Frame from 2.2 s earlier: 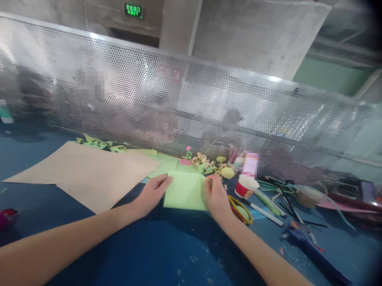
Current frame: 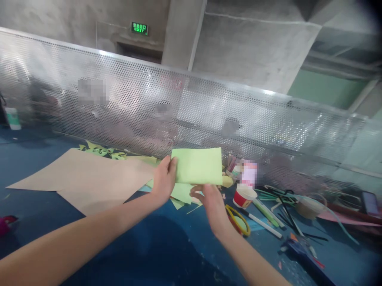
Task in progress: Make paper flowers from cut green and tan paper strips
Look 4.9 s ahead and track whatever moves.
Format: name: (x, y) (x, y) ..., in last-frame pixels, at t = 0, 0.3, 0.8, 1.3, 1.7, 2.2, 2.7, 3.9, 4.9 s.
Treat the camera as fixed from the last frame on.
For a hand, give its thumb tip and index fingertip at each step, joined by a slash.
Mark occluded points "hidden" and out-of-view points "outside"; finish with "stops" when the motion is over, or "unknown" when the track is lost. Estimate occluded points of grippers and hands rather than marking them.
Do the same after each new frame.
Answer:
light green paper sheet: (198, 166) (221, 178) (203, 163) (195, 164) (197, 172) (193, 184) (192, 180) (187, 213) (192, 211)
left hand: (176, 160)/(174, 169) (194, 166)/(192, 177) (181, 158)/(178, 168) (175, 158)/(172, 168) (176, 149)/(191, 164) (193, 178)/(192, 181) (191, 174)/(191, 178) (185, 184)/(186, 184) (188, 185)/(188, 187)
right hand: (211, 182)/(198, 180) (193, 190)/(185, 183) (215, 178)/(202, 177) (204, 179)/(196, 184) (208, 179)/(205, 188) (206, 184)/(204, 193) (205, 184)/(203, 192) (201, 199)/(208, 211) (201, 193)/(202, 198)

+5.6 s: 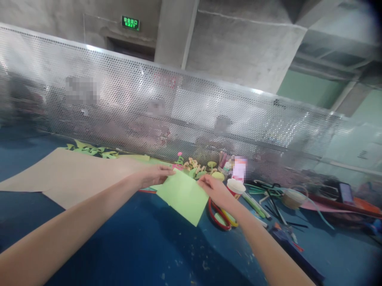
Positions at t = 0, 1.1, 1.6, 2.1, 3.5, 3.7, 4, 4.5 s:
light green paper sheet: (183, 195) (191, 201) (194, 182) (188, 210) (160, 164) (153, 159) (152, 160) (150, 174)
red and yellow scissors: (220, 214) (220, 214) (220, 214) (220, 214) (210, 183) (201, 189) (199, 191) (199, 193)
left hand: (175, 174)/(177, 176) (180, 177)/(186, 176) (177, 176)/(180, 176) (178, 176)/(186, 159) (144, 155)/(156, 135) (135, 153)/(149, 133) (132, 153)/(147, 133) (135, 163)/(154, 143)
right hand: (198, 182)/(200, 186) (197, 190)/(193, 191) (203, 180)/(203, 180) (205, 179)/(205, 177) (216, 178)/(208, 185) (210, 186)/(202, 201) (212, 188)/(209, 213) (210, 193)/(204, 213)

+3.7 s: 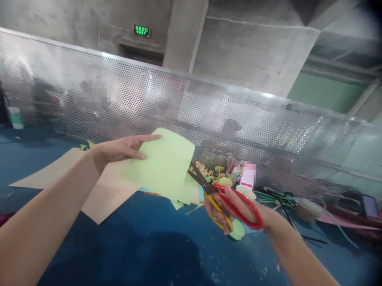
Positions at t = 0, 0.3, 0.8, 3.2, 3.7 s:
light green paper sheet: (164, 163) (163, 164) (161, 177) (159, 184) (159, 187)
red and yellow scissors: (219, 198) (222, 201) (221, 202) (214, 206) (211, 209)
left hand: (147, 156)/(160, 136) (144, 156)/(159, 137) (148, 166)/(165, 147) (144, 171)/(165, 151) (145, 174)/(168, 154)
right hand: (222, 193)/(214, 208) (225, 196)/(222, 222) (224, 201)/(217, 221) (212, 203)/(222, 221) (212, 206)/(216, 231)

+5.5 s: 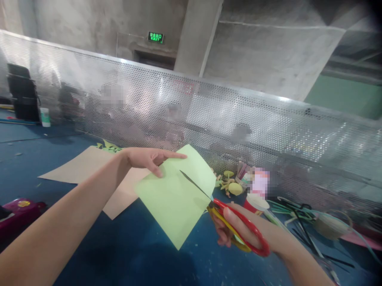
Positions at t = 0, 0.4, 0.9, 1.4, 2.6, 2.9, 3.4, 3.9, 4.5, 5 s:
light green paper sheet: (177, 194) (179, 201) (178, 197) (178, 200) (176, 201) (176, 204) (177, 206) (176, 206) (175, 204) (186, 183)
red and yellow scissors: (221, 211) (219, 212) (216, 213) (215, 212) (211, 210) (213, 209) (210, 212) (209, 210) (207, 209) (220, 219)
left hand: (164, 178)/(187, 157) (165, 183)/(191, 162) (165, 184)/(192, 161) (165, 184)/(193, 162) (165, 183)/(193, 163) (168, 179)/(192, 160) (169, 187)/(196, 167) (168, 186)/(196, 166) (168, 186)/(195, 167) (160, 184)/(182, 169)
right hand: (219, 209)/(223, 235) (216, 213)/(219, 244) (210, 212)/(209, 229) (209, 211)/(216, 233) (205, 211)/(216, 229) (207, 214)/(214, 232) (206, 216)/(205, 234) (201, 213)/(194, 217) (196, 210)/(206, 224) (227, 230)/(220, 245)

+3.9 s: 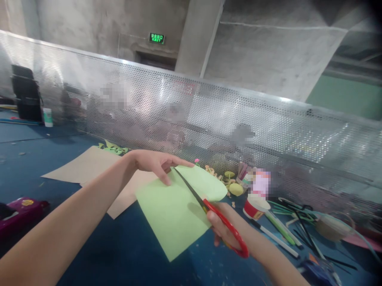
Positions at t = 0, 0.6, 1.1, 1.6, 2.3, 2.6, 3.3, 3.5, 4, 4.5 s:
light green paper sheet: (178, 207) (177, 204) (187, 184) (157, 179) (199, 190) (203, 241) (205, 222) (200, 197) (201, 191) (193, 187)
red and yellow scissors: (211, 211) (209, 209) (223, 219) (235, 218) (242, 220) stops
light green paper offcut: hidden hidden (160, 211) (149, 208) stops
left hand: (170, 187)/(198, 167) (170, 187)/(197, 167) (162, 185)/(183, 170) (154, 171)/(157, 168) (187, 173)/(195, 182) (193, 186)/(200, 200) (195, 203)/(200, 200) (188, 190)/(189, 184) (191, 188)/(191, 184) (188, 184)/(188, 182)
right hand: (203, 213)/(196, 217) (199, 211)/(208, 224) (229, 230)/(222, 245) (228, 215)/(242, 221) (217, 197)/(215, 193) (207, 210)/(205, 205) (211, 196)/(209, 194) (231, 190)/(211, 191) (215, 192)/(210, 191) (209, 196)/(208, 197)

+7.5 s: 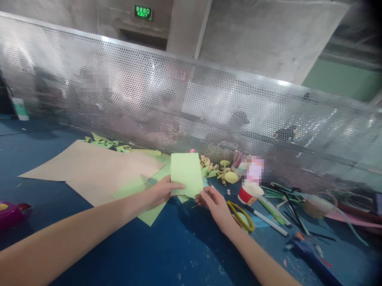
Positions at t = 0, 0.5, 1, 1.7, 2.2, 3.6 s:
right hand: (201, 191)/(202, 195) (210, 184)/(206, 184) (205, 187)/(201, 188) (205, 189)/(201, 190) (203, 189)/(200, 192) (203, 189)/(204, 193)

